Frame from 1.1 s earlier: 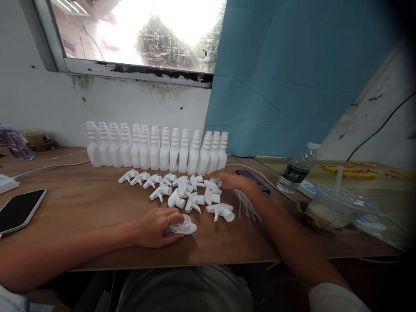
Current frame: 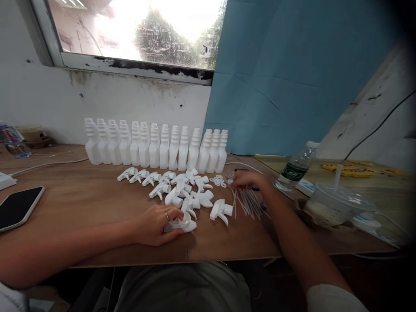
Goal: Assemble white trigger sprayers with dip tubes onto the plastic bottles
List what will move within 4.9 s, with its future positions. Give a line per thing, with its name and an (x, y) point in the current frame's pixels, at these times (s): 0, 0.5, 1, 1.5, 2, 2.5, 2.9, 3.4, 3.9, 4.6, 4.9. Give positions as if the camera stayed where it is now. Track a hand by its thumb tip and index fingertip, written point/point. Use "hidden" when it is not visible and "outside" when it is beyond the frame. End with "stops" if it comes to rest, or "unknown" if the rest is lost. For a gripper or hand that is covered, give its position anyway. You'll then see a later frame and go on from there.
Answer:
white trigger sprayer: (183, 224) (184, 223) (185, 223) (184, 224) (185, 224) (184, 224) (185, 229) (182, 220) (299, 148) (299, 148) (291, 148)
white plastic bottle: (92, 145) (92, 145) (92, 145) (92, 145) (92, 145) (92, 145) (92, 145) (92, 145) (92, 144) (116, 144) (132, 151)
thin white dip tube: hidden (221, 143) (198, 154) (212, 163) (208, 166) (196, 172) (208, 170) (209, 151) (221, 153) (213, 129) (212, 141)
left hand: (180, 231)/(181, 221) (182, 232)/(187, 212) (183, 232)/(185, 214) (184, 232)/(183, 218) (184, 232)/(182, 221) (185, 233)/(179, 222) (184, 234)/(182, 222) (168, 194)/(169, 180) (97, 149)/(86, 143) (108, 137)/(107, 129) (121, 149)/(125, 137)
right hand: (230, 190)/(238, 191) (223, 150)/(220, 152) (195, 172)/(197, 193) (196, 174)/(200, 197) (188, 180)/(194, 201) (181, 184)/(193, 202) (185, 191)/(192, 201) (201, 214)/(180, 209) (272, 160)/(274, 147) (285, 156)/(282, 143) (275, 157)/(272, 145)

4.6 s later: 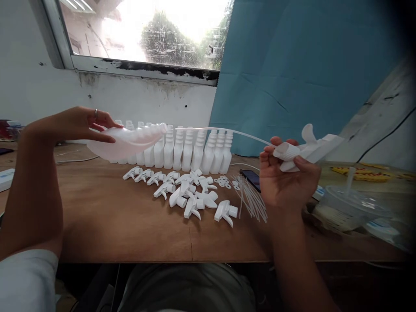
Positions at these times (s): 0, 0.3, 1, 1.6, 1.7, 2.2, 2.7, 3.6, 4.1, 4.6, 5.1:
white trigger sprayer: (309, 150) (301, 149) (181, 140) (176, 140) (176, 143) (173, 143) (172, 147) (173, 147) (170, 143) hidden (35, 117)
white plastic bottle: (124, 144) (139, 151) (169, 192) (159, 199) (157, 201) hidden hidden hidden hidden (151, 207) (56, 153)
thin white dip tube: (219, 129) (219, 142) hidden hidden hidden hidden hidden hidden hidden hidden hidden
left hand: (115, 136)/(114, 129) (128, 149)/(132, 137) (156, 201)/(158, 187) (162, 136)/(169, 124) (174, 134)/(175, 125) (174, 139)/(167, 137) (173, 143)/(164, 140) (173, 144)/(164, 142) (158, 150)/(163, 135) (151, 224)/(156, 202) (63, 161)/(44, 156)
right hand: (294, 157)/(291, 144) (283, 158)/(281, 146) (183, 154)/(182, 148) (180, 151)/(176, 147) (176, 153)/(172, 150) (174, 159)/(167, 155) (164, 160)/(163, 157) (167, 163)/(167, 164) (161, 170)/(165, 173) (160, 188)/(151, 162) (222, 203)/(218, 190)

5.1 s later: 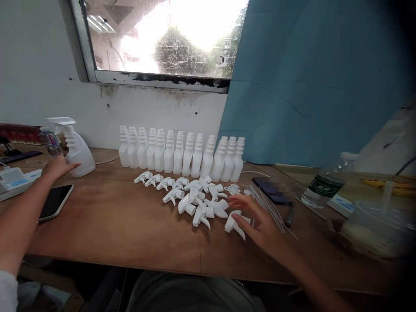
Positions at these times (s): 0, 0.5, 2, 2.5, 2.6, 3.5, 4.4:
white trigger sprayer: (143, 177) (143, 177) (141, 173) (168, 198) (176, 209) (193, 228) (195, 227)
small white gasket ring: hidden hidden (231, 190) (230, 188) (230, 184) (201, 224) hidden
left hand: (83, 163)/(67, 159) (129, 164)/(123, 164) (146, 174)/(147, 169) (176, 205)/(181, 198) (182, 217)/(189, 208) (202, 239)/(200, 221) (201, 239)/(203, 230)
right hand: (234, 214)/(229, 199) (242, 189)/(239, 190) (234, 191)/(233, 190) (232, 187)/(232, 189) (232, 184)/(231, 185) (212, 230)/(203, 231) (207, 233)/(202, 229)

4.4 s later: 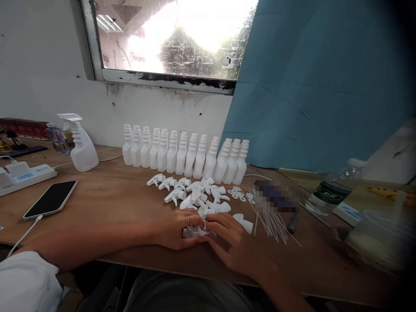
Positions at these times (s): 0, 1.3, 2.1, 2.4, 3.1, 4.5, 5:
thin white dip tube: hidden hidden hidden (272, 200) (234, 162) (219, 175) (230, 167)
left hand: (202, 243)/(204, 233) (205, 244)/(203, 233) (205, 244)/(204, 230) (204, 244)/(206, 223) (204, 246)/(208, 222) (205, 245)/(202, 229) (205, 238)/(201, 213)
right hand: (209, 236)/(204, 232) (252, 192)/(260, 198) (253, 206)/(264, 211) (260, 190)/(271, 199) (225, 180)/(222, 197) (214, 191)/(216, 214) (225, 226)/(205, 212)

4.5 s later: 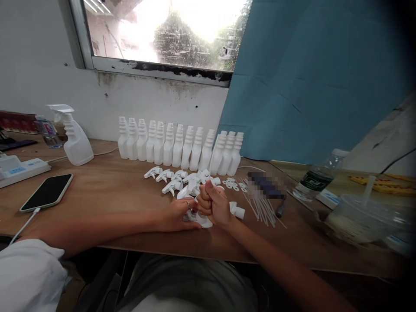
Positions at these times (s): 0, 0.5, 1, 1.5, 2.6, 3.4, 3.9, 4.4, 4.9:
white trigger sprayer: (200, 219) (198, 214) (291, 160) (341, 148) (305, 142) (216, 140) (207, 144) (208, 147) (209, 147)
white plastic bottle: (123, 140) (123, 140) (122, 142) (116, 126) (162, 147) (197, 195) stops
thin white dip tube: (214, 164) (225, 156) (238, 147) (247, 141) (231, 143) hidden hidden hidden hidden
left hand: (201, 229)/(198, 215) (201, 222)/(197, 200) (123, 118)/(119, 116) (116, 113)/(112, 110) (176, 142)/(184, 137) (202, 181)/(197, 171) (199, 140)/(202, 133) (203, 146)/(200, 141) (202, 147)/(198, 143)
right hand: (209, 179)/(211, 200) (219, 211)/(201, 198) (264, 172)/(283, 157) (308, 154)/(303, 148) (284, 148)/(277, 145) (213, 157)/(215, 154) (200, 159)/(197, 148) (205, 161)/(200, 160) (209, 159)/(200, 157)

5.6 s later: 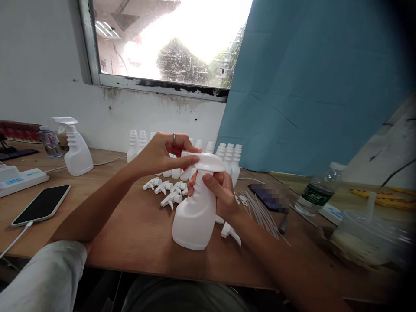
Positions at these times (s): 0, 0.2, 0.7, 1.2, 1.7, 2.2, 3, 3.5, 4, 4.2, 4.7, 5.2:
white trigger sprayer: (205, 164) (206, 163) (208, 164) (107, 105) (84, 127) (80, 125) stops
white plastic bottle: (195, 216) (195, 216) (199, 218) (124, 149) (94, 157) stops
white trigger sprayer: (152, 184) (152, 184) (152, 184) (152, 184) (152, 184) (152, 184) (153, 181) (182, 200) (191, 228) (192, 228) (191, 231) (193, 231)
small white gasket ring: hidden hidden hidden hidden hidden hidden (227, 195) (220, 192) (195, 225) (195, 224) hidden hidden
left hand: (202, 162)/(196, 158) (202, 162)/(198, 156) (183, 228)/(187, 202) (116, 163)/(111, 153) (94, 162)/(81, 155) (97, 157)/(80, 149) (152, 187)/(156, 180) (183, 206)/(179, 194) (193, 238)/(191, 219) (193, 240)/(193, 221) (192, 238)/(195, 232) (191, 238)/(193, 232)
right hand: (203, 174)/(194, 182) (203, 175)/(192, 178) (193, 176)/(192, 187) (216, 210)/(222, 166) (234, 203)/(232, 189) (237, 196)/(233, 194) (233, 198)/(228, 195) (224, 194)/(221, 195) (204, 229)/(196, 231) (203, 229)/(197, 232) (197, 235)/(193, 231) (202, 236)/(194, 219)

